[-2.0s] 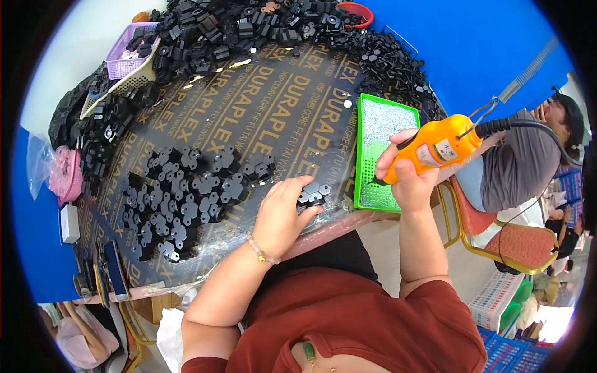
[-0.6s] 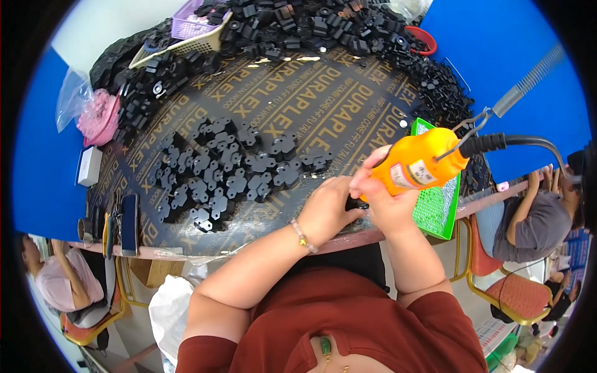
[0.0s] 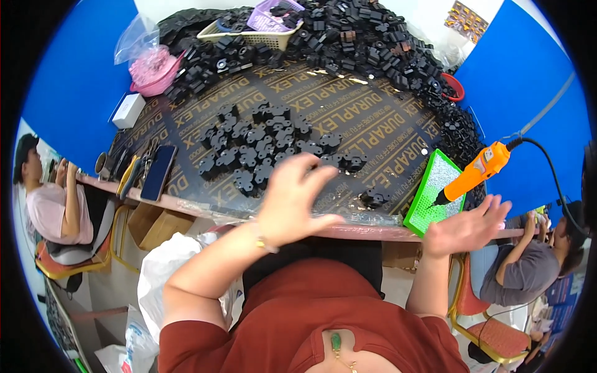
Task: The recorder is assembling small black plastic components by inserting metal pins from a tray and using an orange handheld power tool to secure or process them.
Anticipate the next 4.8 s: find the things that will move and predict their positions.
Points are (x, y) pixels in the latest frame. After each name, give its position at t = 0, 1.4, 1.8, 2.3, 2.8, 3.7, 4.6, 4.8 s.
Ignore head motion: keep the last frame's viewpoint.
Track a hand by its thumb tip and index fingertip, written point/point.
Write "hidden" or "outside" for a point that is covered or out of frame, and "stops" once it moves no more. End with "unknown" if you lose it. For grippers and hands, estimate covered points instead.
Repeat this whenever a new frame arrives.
white woven sack: (168, 275) (168, 275) (168, 275) (168, 275) (168, 275) (187, 270) (196, 272) (196, 272)
small handful of black plastic parts: hidden hidden (254, 177) (235, 165) (176, 294) hidden hidden hidden
handful of black plastic parts: hidden hidden hidden (327, 175) (332, 175) (323, 164) (209, 249) (200, 264)
left hand: (334, 217)/(330, 168) (272, 200)/(273, 150) (262, 189)/(272, 156) (244, 180)/(233, 149) (182, 294)/(179, 275) (238, 228)/(235, 218) (150, 219)/(157, 215) (151, 184)/(154, 172)
right hand: (427, 219)/(491, 197) (290, 202)/(288, 153) (292, 192)/(291, 161) (297, 189)/(302, 166) (307, 186)/(310, 164) (314, 174)/(315, 158) (207, 220)/(205, 213) (188, 272)/(187, 259)

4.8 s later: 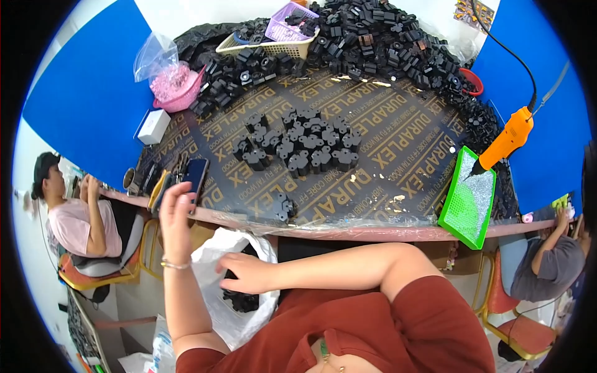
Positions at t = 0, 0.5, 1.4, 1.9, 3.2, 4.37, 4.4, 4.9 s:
bunch of black plastic parts: (322, 157) (315, 162) (283, 190) (244, 298) hidden hidden hidden hidden
bunch of black plastic parts: hidden hidden (276, 141) (276, 141) (277, 160) hidden hidden hidden
black plastic part: hidden hidden hidden (256, 121) (256, 121) (260, 125) (259, 124) (220, 304)
few black plastic parts: hidden hidden hidden (296, 116) (296, 116) (272, 126) (270, 128) (230, 179)
left hand: (184, 198)/(186, 186) (309, 190)/(298, 144) (281, 218)/(270, 171) (231, 311)/(214, 285) (267, 183)/(266, 140) (261, 134)/(256, 109) (261, 134)/(258, 110) (214, 314)/(215, 296)
right hand: (225, 283)/(223, 271) (326, 182)/(329, 137) (298, 221)/(290, 188) (242, 295)/(212, 271) (284, 183)/(275, 146) (270, 144)/(264, 111) (270, 145)/(264, 114) (224, 207)/(220, 177)

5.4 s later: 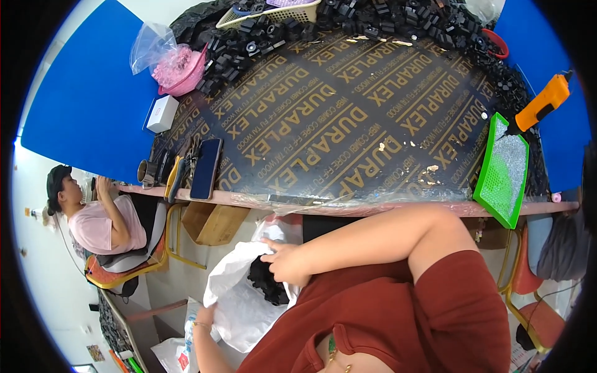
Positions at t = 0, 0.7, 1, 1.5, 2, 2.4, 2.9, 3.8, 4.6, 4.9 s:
orange electric screwdriver: (542, 103) (542, 103) (542, 103) (515, 116) (548, 153) (560, 163) (558, 164) (559, 155) stops
white woven sack: (247, 294) (244, 259) (245, 264) (271, 219) stops
left hand: (217, 300)/(213, 301) (197, 240)/(202, 239) (201, 241)/(190, 234) (419, 191)/(424, 179) (461, 180)/(461, 176) (491, 184)/(496, 179) (467, 173)/(471, 166) (449, 163)/(456, 151) (445, 153)/(445, 148) (452, 168)/(457, 156)
right hand: (298, 278)/(288, 275) (296, 237)/(292, 230) (356, 247)/(345, 242) (519, 138)/(526, 121) (544, 163)/(552, 140) (553, 171)/(560, 147) (545, 171)/(553, 148) (473, 180)/(475, 171) (481, 164)/(479, 157) (467, 152)/(465, 150)

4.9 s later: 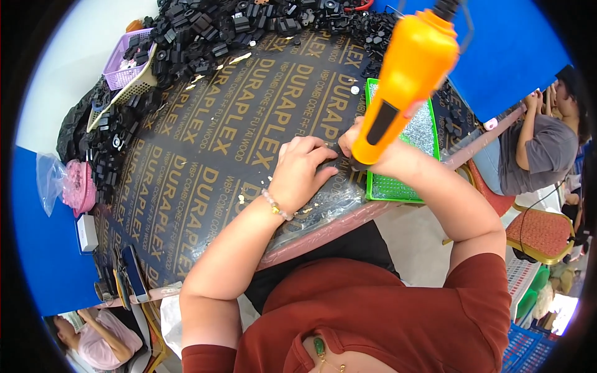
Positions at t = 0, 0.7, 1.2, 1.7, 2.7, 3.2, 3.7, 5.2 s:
green tray of screws: (407, 140) (407, 140) (404, 142) (384, 135) (380, 123) (380, 123) (376, 121) (416, 113)
left hand: (333, 172)/(332, 158) (346, 181)/(347, 174) (382, 167)/(384, 160) (340, 145)/(343, 104) (335, 186)/(312, 127) (338, 190)/(329, 139) (338, 189)/(340, 148) (363, 86)/(353, 77)
right hand: (341, 148)/(338, 146) (447, 140)/(453, 126) (436, 163)/(436, 139) (427, 138)/(419, 118) (404, 161)/(383, 149) (380, 106)/(364, 106) (418, 161)/(396, 150) (454, 84)/(447, 81)

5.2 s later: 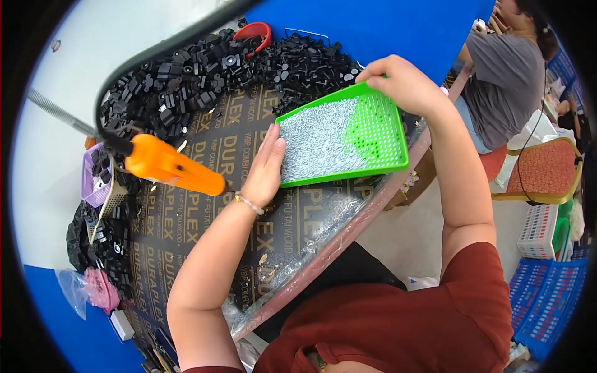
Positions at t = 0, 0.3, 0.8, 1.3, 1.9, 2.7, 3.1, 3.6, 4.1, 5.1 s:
green tray of screws: (341, 135) (336, 145) (333, 152) (331, 151) (334, 168) (317, 160) (292, 173) stops
loose heap of black plastic housings: hidden hidden hidden hidden hidden (116, 249) (116, 249) (121, 246) (145, 255) (162, 248)
left hand: (277, 137)/(273, 126) (282, 144)/(265, 125) (287, 150)/(269, 128) (282, 147)/(266, 125) (292, 148)/(282, 121) (302, 258)/(302, 217) (126, 280)/(116, 280) (112, 270)/(107, 276) (122, 258)/(106, 254) (113, 254)/(114, 258)
right hand: (366, 84)/(359, 82) (360, 89)/(355, 90) (362, 96)/(358, 96) (359, 94)/(355, 93) (386, 128)/(377, 127) (369, 151)/(358, 138) (283, 301)/(281, 294) (266, 288)/(256, 282) (265, 279)/(251, 271) (268, 278)/(254, 268)

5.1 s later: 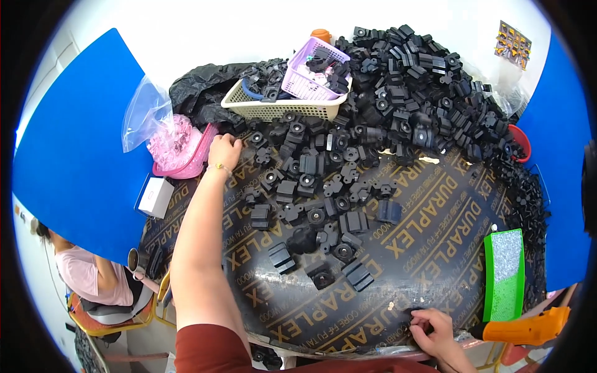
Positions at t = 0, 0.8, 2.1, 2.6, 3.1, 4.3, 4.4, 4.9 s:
loose heap of black plastic housings: (312, 205) (312, 205) (348, 233) (382, 236) (387, 252) stops
left hand: (244, 140)/(237, 141) (252, 132)/(252, 123) (310, 272)/(291, 212) (376, 266)/(370, 221) (393, 266)/(407, 238) (406, 282)/(414, 259) (402, 280)/(409, 257) (376, 260)/(368, 256)
right hand: (411, 329)/(414, 315) (421, 323)/(421, 316) (417, 329)/(432, 296) (395, 255)/(386, 225) (490, 183)/(501, 171) (395, 153)/(411, 136) (388, 156)/(405, 137) (379, 149)/(392, 131)

